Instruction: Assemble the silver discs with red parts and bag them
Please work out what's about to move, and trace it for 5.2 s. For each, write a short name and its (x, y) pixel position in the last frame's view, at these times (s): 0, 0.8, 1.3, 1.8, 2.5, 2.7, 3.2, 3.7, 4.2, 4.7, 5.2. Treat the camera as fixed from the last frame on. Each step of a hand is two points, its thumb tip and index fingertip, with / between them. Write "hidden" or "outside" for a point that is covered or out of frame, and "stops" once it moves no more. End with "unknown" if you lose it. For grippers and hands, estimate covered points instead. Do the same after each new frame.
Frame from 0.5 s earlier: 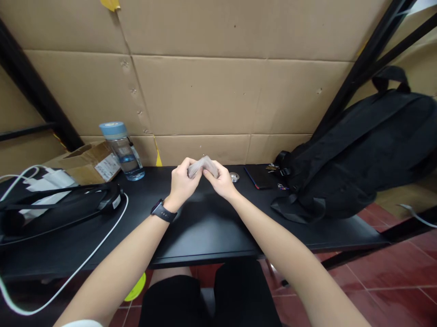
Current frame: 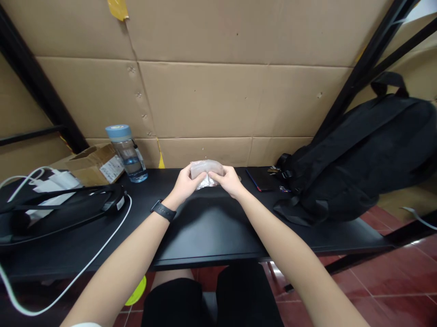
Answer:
small clear plastic bag with white contents: (206, 173) (209, 179) (211, 184) (211, 184) (211, 182) (211, 183) (210, 188) (209, 173) (208, 170) (180, 169) (176, 171)
left hand: (207, 174)/(205, 164) (202, 179)/(206, 173) (204, 180)/(210, 175) (205, 185)/(211, 177) (208, 182)/(206, 180) (208, 184)/(204, 182) (206, 188)/(209, 184) (201, 175)/(199, 161) (203, 177)/(210, 177) (175, 175)/(179, 172) (175, 178)/(178, 168)
right hand: (207, 173)/(207, 171) (212, 180)/(209, 177) (213, 183)/(208, 174) (215, 184)/(211, 181) (214, 183)/(212, 178) (214, 184)/(214, 182) (214, 188)/(210, 186) (213, 179)/(214, 175) (212, 176)/(210, 175) (233, 173)/(230, 170) (234, 182)/(230, 176)

